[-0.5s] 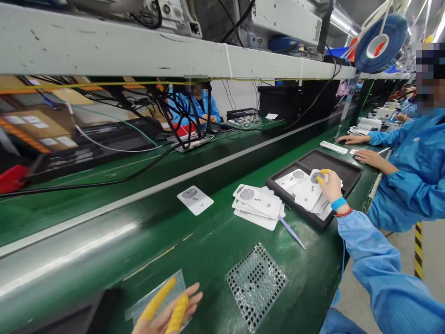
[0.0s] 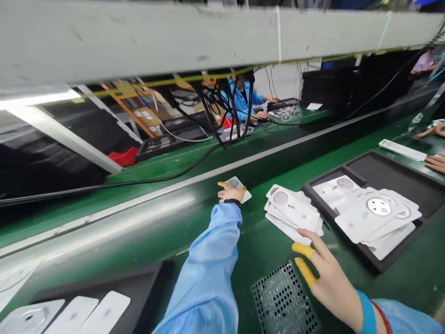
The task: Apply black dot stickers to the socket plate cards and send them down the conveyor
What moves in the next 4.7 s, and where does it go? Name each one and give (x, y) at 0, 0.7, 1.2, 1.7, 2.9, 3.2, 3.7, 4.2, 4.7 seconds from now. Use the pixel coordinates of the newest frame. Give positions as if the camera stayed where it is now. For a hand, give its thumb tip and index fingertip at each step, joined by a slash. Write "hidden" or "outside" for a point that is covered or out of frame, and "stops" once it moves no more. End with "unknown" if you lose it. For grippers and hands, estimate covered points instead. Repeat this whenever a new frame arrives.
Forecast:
white socket plate card: (227, 208) (222, 249) (273, 321) (275, 327) (277, 316) (267, 306) outside outside outside
clear sheet of black dot stickers: (284, 302) (295, 300) outside (273, 321) (271, 321) (265, 319) outside stops
right hand: (304, 256)/(294, 247) (295, 275)/(289, 271) (267, 313)/(263, 309) outside outside outside outside outside outside/(272, 326)

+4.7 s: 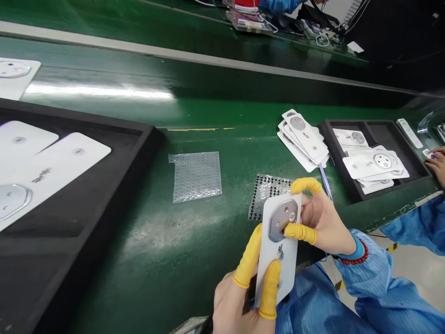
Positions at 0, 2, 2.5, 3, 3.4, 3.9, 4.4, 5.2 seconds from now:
white socket plate card: (280, 249) (283, 257) (283, 259) (212, 212) (255, 221) (249, 232) (245, 225) (252, 222)
clear sheet of black dot stickers: (268, 197) (268, 197) (268, 197) (279, 205) (270, 214) (264, 220) (269, 213) (277, 212)
left hand: (265, 262)/(253, 229) (279, 268)/(260, 240) (277, 263)/(251, 228) (226, 202)/(214, 185) (269, 203)/(263, 211) (258, 207)/(255, 216) (248, 201)/(241, 196) (254, 232)/(253, 242)
right hand: (287, 231)/(293, 195) (284, 226)/(290, 198) (278, 234)/(286, 206) (288, 194)/(286, 193) (279, 197)/(274, 189) (270, 211)/(259, 216) (275, 207)/(264, 212) (255, 209)/(254, 210)

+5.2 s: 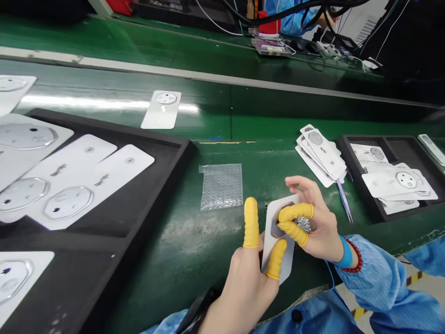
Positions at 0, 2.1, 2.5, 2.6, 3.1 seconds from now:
white socket plate card: (280, 238) (294, 238) (400, 183) (403, 184) (396, 183)
clear sheet of black dot stickers: (298, 223) (298, 223) (298, 223) (298, 223) (288, 238)
right hand: (281, 224)/(282, 225) (290, 204)/(286, 188) (424, 164)/(423, 161) (402, 172)/(402, 168) (299, 215)/(292, 211)

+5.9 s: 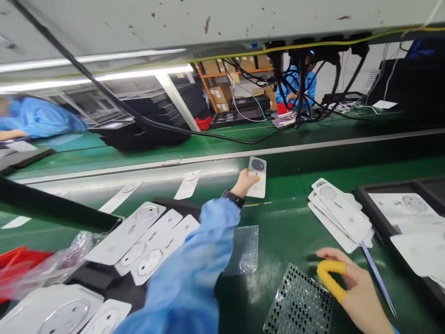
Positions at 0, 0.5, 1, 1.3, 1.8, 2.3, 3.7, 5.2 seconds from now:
white socket plate card: (257, 177) (301, 330) outside (288, 332) (291, 329) (252, 275) hidden (282, 327)
clear sheet of black dot stickers: (299, 306) (299, 306) (299, 306) (299, 306) (299, 306) (303, 306) (307, 315) (309, 328)
left hand: (267, 178)/(263, 176) (304, 325)/(301, 294) outside/(299, 310) outside/(298, 314) outside/(305, 306) (262, 271)/(260, 257) unknown
right hand: (319, 276)/(318, 275) (310, 293)/(308, 294) (305, 318)/(328, 281) (307, 332)/(330, 277) (304, 319)/(326, 273) (319, 282)/(318, 279) (289, 298)/(292, 299) (299, 310)/(289, 308)

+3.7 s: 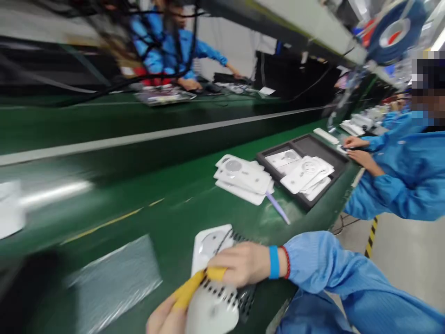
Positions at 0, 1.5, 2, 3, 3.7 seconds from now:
white socket plate card: hidden (209, 288) (166, 287) (221, 300) (229, 322)
clear sheet of black dot stickers: (233, 278) (232, 283) (230, 268) (222, 265) (222, 265)
right hand: (209, 281)/(215, 279) (217, 280)/(208, 289) (231, 251)/(229, 257) (216, 292)/(228, 256) (224, 302)/(226, 247)

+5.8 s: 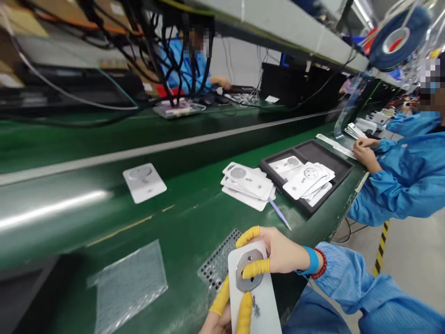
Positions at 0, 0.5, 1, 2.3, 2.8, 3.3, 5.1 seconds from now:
white socket plate card: (253, 297) (267, 276) (283, 170) stops
white socket plate card: (145, 183) (145, 183) (145, 183) (145, 183) (163, 173) (40, 303) hidden
right hand: (242, 293)/(238, 251) (256, 258)/(258, 239) (289, 152)/(292, 148) (325, 307)/(306, 283) (159, 178)/(170, 172) (148, 296)/(135, 225) unknown

